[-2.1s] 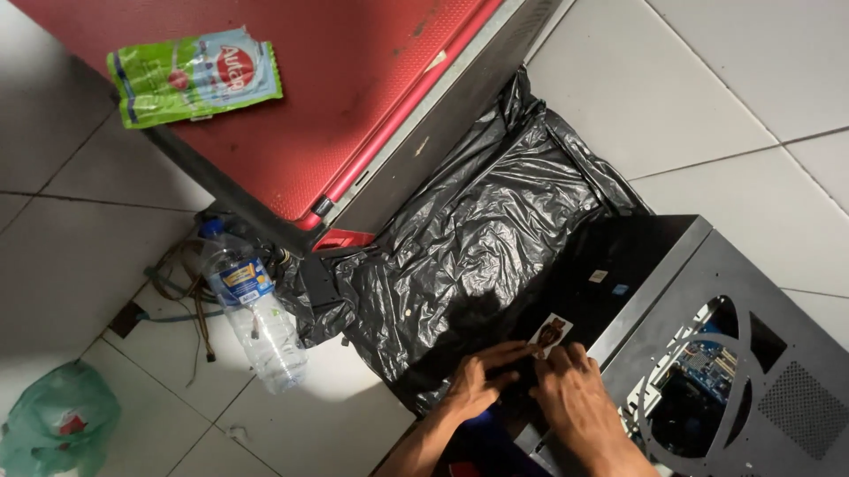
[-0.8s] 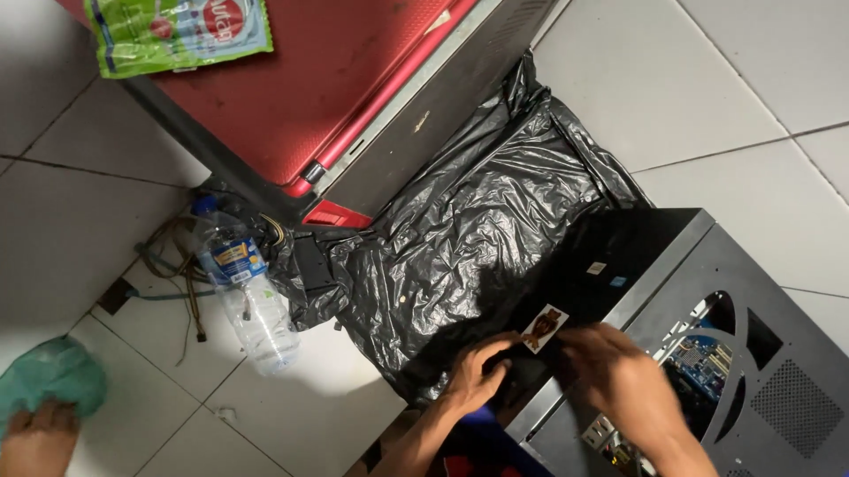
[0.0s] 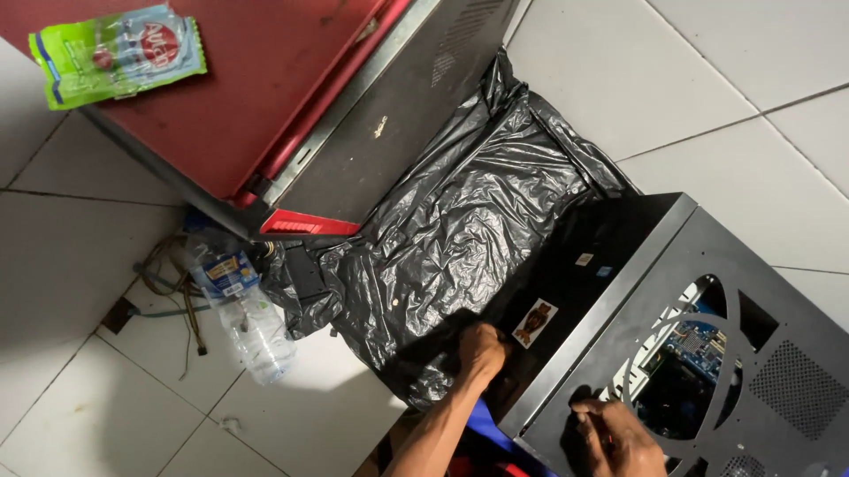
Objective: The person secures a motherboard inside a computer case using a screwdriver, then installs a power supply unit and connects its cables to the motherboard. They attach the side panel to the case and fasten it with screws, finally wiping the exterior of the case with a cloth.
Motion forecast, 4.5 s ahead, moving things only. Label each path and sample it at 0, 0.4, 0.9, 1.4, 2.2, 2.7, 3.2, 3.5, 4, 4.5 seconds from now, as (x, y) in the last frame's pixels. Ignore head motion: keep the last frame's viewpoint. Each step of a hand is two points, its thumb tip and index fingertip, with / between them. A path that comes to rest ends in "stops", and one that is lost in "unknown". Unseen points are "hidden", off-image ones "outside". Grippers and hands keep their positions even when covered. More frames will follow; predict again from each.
black plastic drive bay cover: (501, 352) (501, 352) (502, 352) (499, 348) (510, 353) (443, 349) (478, 363) (487, 357) (484, 356) (486, 369)
left hand: (504, 347)/(504, 346) (509, 348)/(510, 341) (507, 351)/(512, 350) (500, 375)/(519, 356) (518, 375)/(505, 360) (444, 375)/(440, 378) (468, 389)/(458, 358) (478, 386)/(461, 352) (476, 384)/(458, 346) (481, 399)/(465, 360)
right hand: (582, 414)/(571, 407) (581, 420)/(576, 413) (581, 420)/(577, 422) (576, 424)/(572, 424) (579, 427)/(573, 426) (618, 436)/(596, 433) outside/(635, 468) outside/(625, 439) outside/(622, 426) (595, 472)/(607, 448)

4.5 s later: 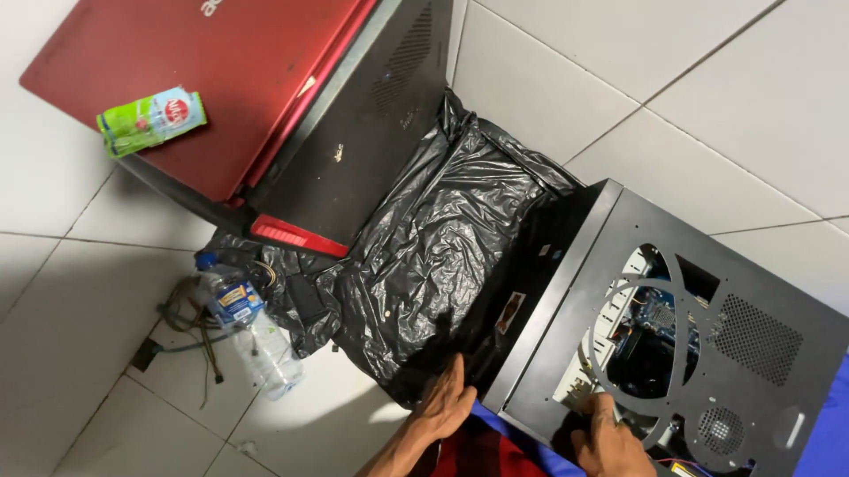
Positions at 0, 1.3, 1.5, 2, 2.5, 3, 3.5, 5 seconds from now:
black plastic drive bay cover: (475, 360) (484, 350) (485, 354) (479, 358) (482, 353) (485, 350) (483, 352) (493, 348)
left hand: (472, 386)/(457, 356) (470, 356)/(486, 327) (479, 347)/(490, 330) (480, 353)/(488, 330) (479, 348)/(487, 329) (480, 347)/(486, 328) (481, 352)/(486, 326) (480, 340)/(493, 336)
right hand: (580, 437)/(590, 415) (508, 351)/(501, 351) (507, 360)/(508, 342) (489, 362)/(489, 329) (499, 364)/(498, 353) (501, 356)/(499, 335) (502, 360)/(502, 344) (564, 403)/(557, 396)

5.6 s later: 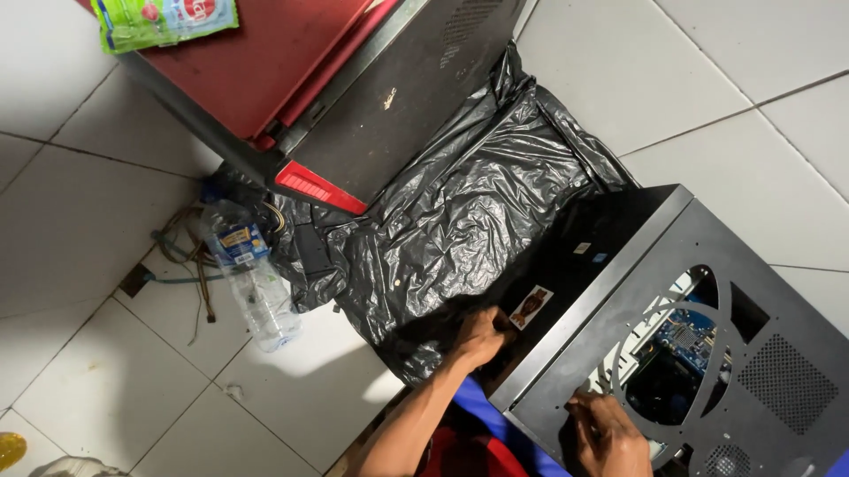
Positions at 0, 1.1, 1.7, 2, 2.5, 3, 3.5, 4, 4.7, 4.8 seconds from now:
black plastic drive bay cover: (504, 331) (503, 335) (504, 330) (503, 336) (503, 338) (488, 344) (501, 336) stops
left hand: (506, 336)/(507, 330) (515, 337)/(508, 326) (514, 339)/(503, 321) (513, 348)/(503, 327) (515, 350)/(503, 347) (491, 356)/(494, 341) (517, 348)/(506, 338) (517, 347)/(500, 314) (514, 351)/(492, 324) (517, 350)/(495, 330)
right hand: (574, 409)/(571, 401) (581, 401)/(576, 400) (582, 398)/(577, 396) (582, 398)/(578, 394) (584, 399)/(578, 397) (583, 398)/(577, 394) (585, 399)/(579, 396) (585, 400)/(578, 398) (581, 433)/(570, 411) (588, 439)/(586, 417)

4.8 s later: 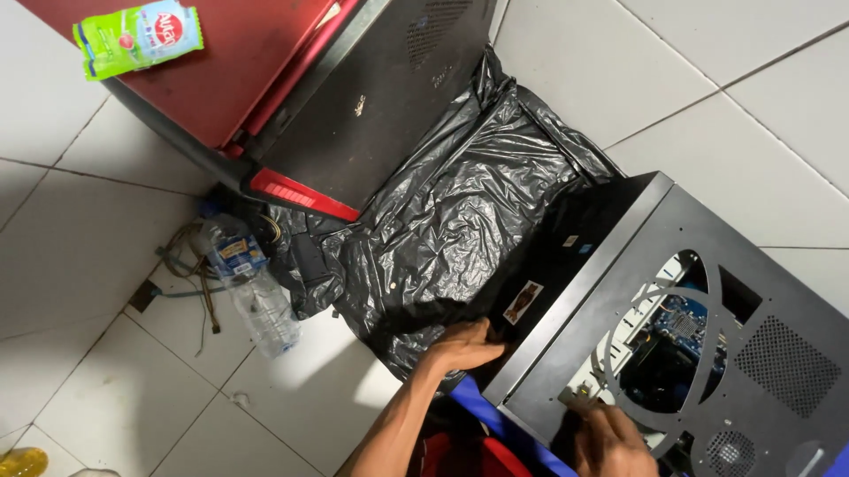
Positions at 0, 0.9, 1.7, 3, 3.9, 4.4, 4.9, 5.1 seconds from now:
black plastic drive bay cover: (494, 331) hidden hidden hidden (457, 316) (469, 349) (481, 323) (487, 328)
left hand: (505, 346)/(487, 328) (527, 339)/(502, 312) (505, 329)/(503, 350) (458, 338)/(491, 326) (459, 318)/(472, 309) (462, 353)/(476, 346) (486, 319)/(502, 308) (490, 324)/(505, 309)
right hand: (581, 433)/(579, 411) (593, 471)/(596, 424) (565, 459)/(572, 419) (565, 446)/(571, 426) (604, 442)/(613, 418) (578, 426)/(583, 420) (484, 363)/(492, 315) (500, 354)/(504, 323)

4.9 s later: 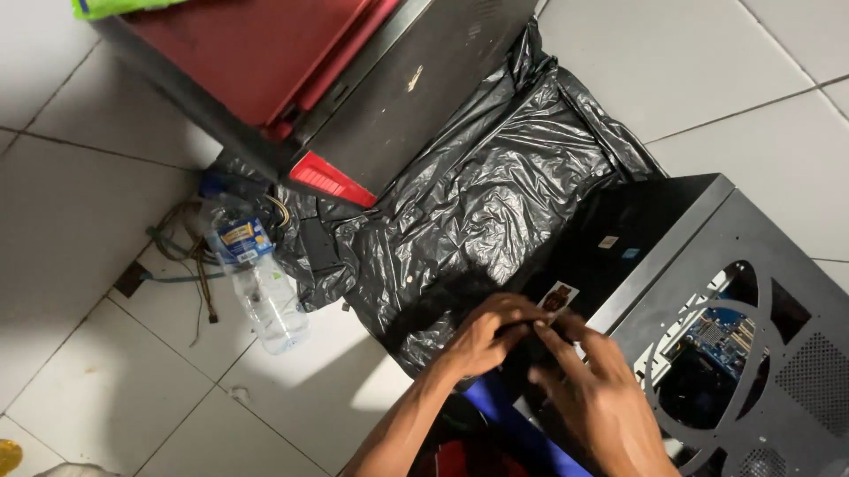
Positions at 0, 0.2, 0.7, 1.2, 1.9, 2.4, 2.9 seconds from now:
left hand: (526, 325)/(544, 314) (526, 328)/(545, 314) (508, 342)/(524, 313) (509, 344)/(520, 316) (512, 341)/(521, 312) stops
right hand: (535, 380)/(545, 326) (541, 363)/(545, 329) (531, 365)/(536, 342) (538, 360)/(542, 345) (563, 339)/(556, 343) (557, 343)/(555, 347) (548, 335)/(543, 342)

